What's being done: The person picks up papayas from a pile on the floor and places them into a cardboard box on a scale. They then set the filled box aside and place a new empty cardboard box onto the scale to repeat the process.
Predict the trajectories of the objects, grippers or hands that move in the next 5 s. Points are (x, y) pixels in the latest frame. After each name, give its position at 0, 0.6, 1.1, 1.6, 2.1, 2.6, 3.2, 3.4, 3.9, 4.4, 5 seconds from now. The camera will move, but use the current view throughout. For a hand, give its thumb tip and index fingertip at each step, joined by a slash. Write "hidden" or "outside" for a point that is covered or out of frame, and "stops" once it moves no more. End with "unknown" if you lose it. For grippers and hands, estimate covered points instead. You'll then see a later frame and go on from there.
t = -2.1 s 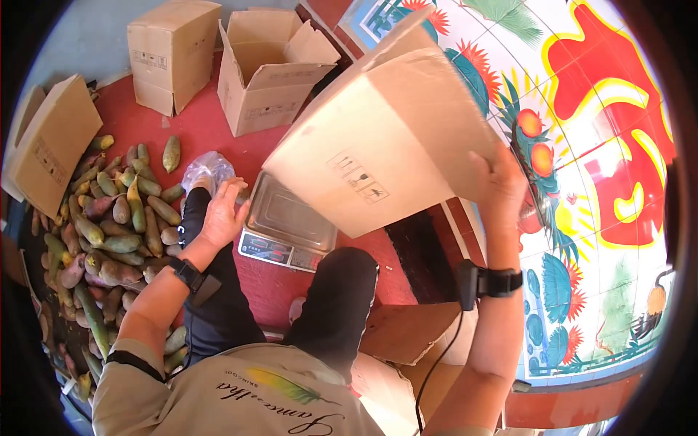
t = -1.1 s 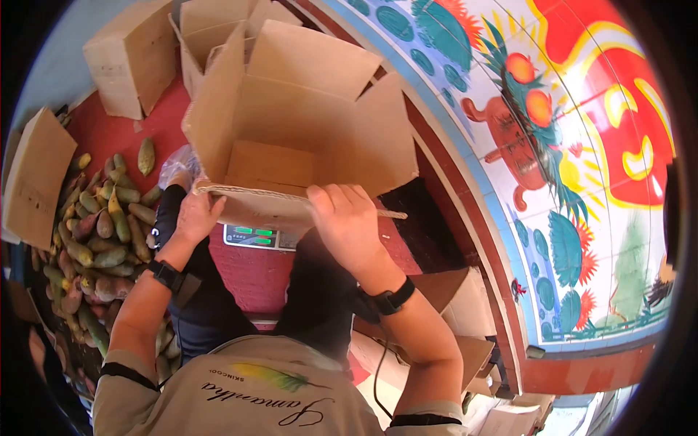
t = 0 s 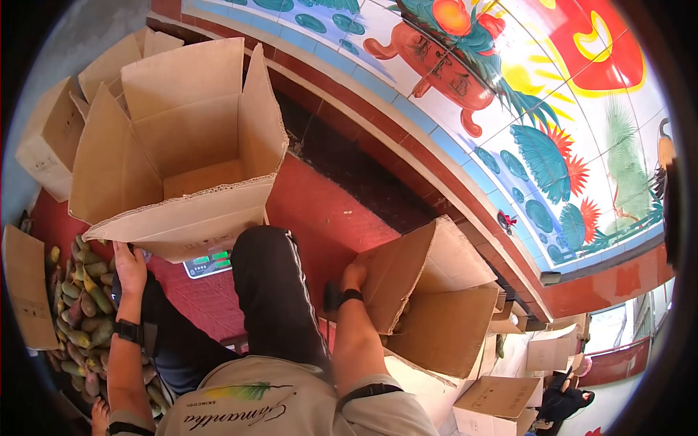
open cardboard box: (183, 158) (180, 159) (176, 158) (177, 155) (175, 157) (175, 154) (186, 160) (194, 159) (199, 156) (196, 157) (194, 159)
worn open cardboard box: (425, 294) (430, 305) (445, 344) (453, 345) (459, 343) (458, 346) (453, 357) (436, 374) stops
left hand: (132, 248)/(120, 229) (123, 248)/(113, 228) (123, 243)/(113, 227) (126, 241)/(118, 225) (126, 243)/(120, 229) (128, 243)/(121, 231) (134, 243)/(126, 226) (138, 245)/(132, 229) (141, 247)/(135, 233) (140, 249)/(137, 235) (143, 254)/(138, 239)
right hand: (353, 263)/(356, 262) (358, 283)/(362, 280) (392, 342)/(391, 337) (382, 336)/(382, 333) (384, 322)/(384, 319) (386, 332)/(386, 335) (387, 350)/(390, 352) (380, 304)/(383, 302) (287, 213)/(293, 187) (276, 218)/(283, 185) (275, 220)/(281, 187)

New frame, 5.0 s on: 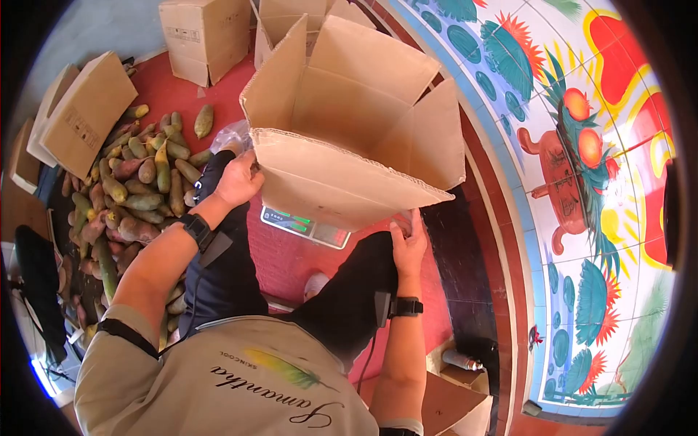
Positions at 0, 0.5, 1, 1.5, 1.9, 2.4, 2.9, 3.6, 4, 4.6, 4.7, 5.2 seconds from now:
brownish papaya: hidden hidden (139, 256) (139, 256) (139, 256) (139, 256) (146, 255) (140, 212) (197, 92) (385, 108) (390, 117) (385, 143)
left hand: (260, 171)/(263, 157) (234, 157)/(241, 137) (150, 255)/(149, 249) (122, 303)/(104, 292) (125, 297)/(107, 285) (149, 266)/(140, 247) (161, 272)/(144, 257) (149, 235)/(136, 224) (190, 141)/(172, 100) (363, 112)/(354, 79) (372, 122)/(361, 90) (357, 150)/(350, 128)
right hand: (395, 224)/(415, 202) (400, 224)/(419, 206) (416, 227)/(425, 215) (418, 225)/(424, 214) (416, 224)/(422, 214) (418, 226)/(424, 216) (410, 222)/(416, 211) (403, 218)/(415, 207) (400, 220)/(414, 211) (394, 216)/(407, 214) (393, 216)/(405, 215) (389, 220)/(400, 214)

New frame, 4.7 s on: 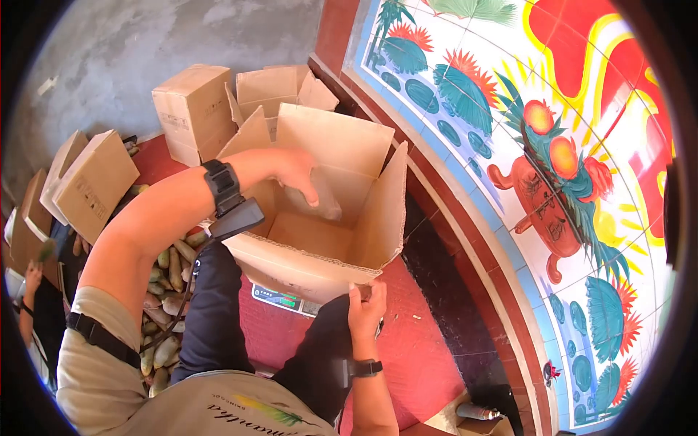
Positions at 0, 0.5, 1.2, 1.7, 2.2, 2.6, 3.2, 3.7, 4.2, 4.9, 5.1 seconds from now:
brownish papaya: (316, 196) (323, 219) hidden hidden hidden hidden hidden hidden hidden hidden hidden
left hand: (312, 202)/(307, 172) (313, 228)/(310, 207) (280, 247)/(268, 237) (259, 242)/(253, 231) (263, 248)/(263, 232) (264, 250)/(267, 234) (228, 245)/(238, 223) (175, 268)/(174, 247) (171, 325)/(168, 307) (180, 342)/(173, 331) (175, 346)/(166, 335)
right hand: (353, 285)/(365, 283) (350, 289)/(360, 282) (352, 284)/(357, 280) (361, 285)/(369, 279) (363, 286)/(375, 277) (361, 288)/(377, 275) (363, 288)/(385, 274) (362, 288)/(384, 273) unknown

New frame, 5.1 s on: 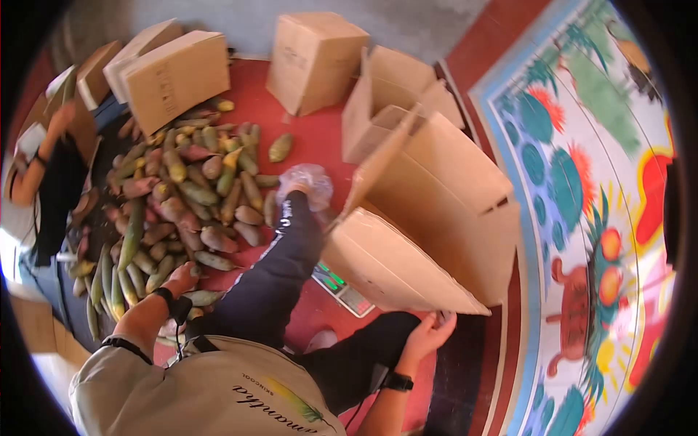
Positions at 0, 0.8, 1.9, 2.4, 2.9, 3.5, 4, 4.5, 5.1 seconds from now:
green papaya: hidden (178, 277) (178, 277) (180, 286) (196, 251) (243, 161) (452, 207) (423, 234) hidden
left hand: (197, 278)/(191, 263) (151, 264)/(148, 255) (198, 281)/(199, 267) (197, 296)/(199, 288) (193, 253)/(185, 240) (211, 161)/(209, 148) (412, 170)/(414, 151) (399, 234)/(406, 218) (427, 202)/(427, 194)

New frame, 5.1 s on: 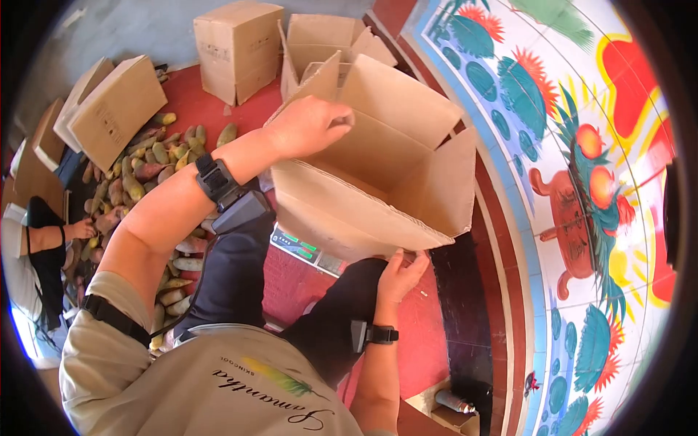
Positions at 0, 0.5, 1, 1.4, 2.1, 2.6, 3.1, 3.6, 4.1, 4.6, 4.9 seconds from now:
reddish papaya: (192, 244) (192, 244) (192, 244) (193, 243) (197, 254) (188, 264) (190, 137) (334, 149) hidden hidden hidden
left hand: (339, 134)/(340, 127) (175, 189)/(174, 176) (170, 259)/(170, 248) (182, 255)/(180, 234) (192, 267)/(182, 248) (188, 271)/(177, 253) (175, 171)/(167, 145) (313, 162)/(313, 116) (336, 162)/(331, 153) (337, 175)/(334, 162) (278, 194)/(289, 172)

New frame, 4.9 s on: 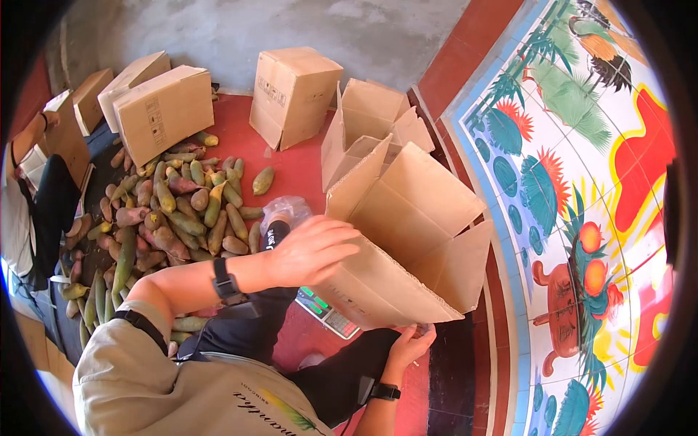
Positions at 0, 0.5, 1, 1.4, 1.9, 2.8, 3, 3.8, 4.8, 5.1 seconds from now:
left hand: (336, 261)/(353, 247) (214, 270)/(216, 261) (193, 294)/(192, 286) (198, 297)/(197, 288) (209, 292)/(209, 290) (212, 301)/(214, 299) (219, 300)/(220, 299) (219, 280)/(220, 272) (230, 252)/(234, 242) (230, 259)/(238, 250)
right hand: (415, 325)/(428, 321) (417, 326)/(428, 322) (420, 327)/(429, 322) (422, 328)/(429, 325) (417, 326)/(429, 324) (441, 351)/(455, 344) (448, 361)/(457, 354) (448, 368)/(453, 364) (439, 348)/(444, 350) (441, 352)/(446, 351)

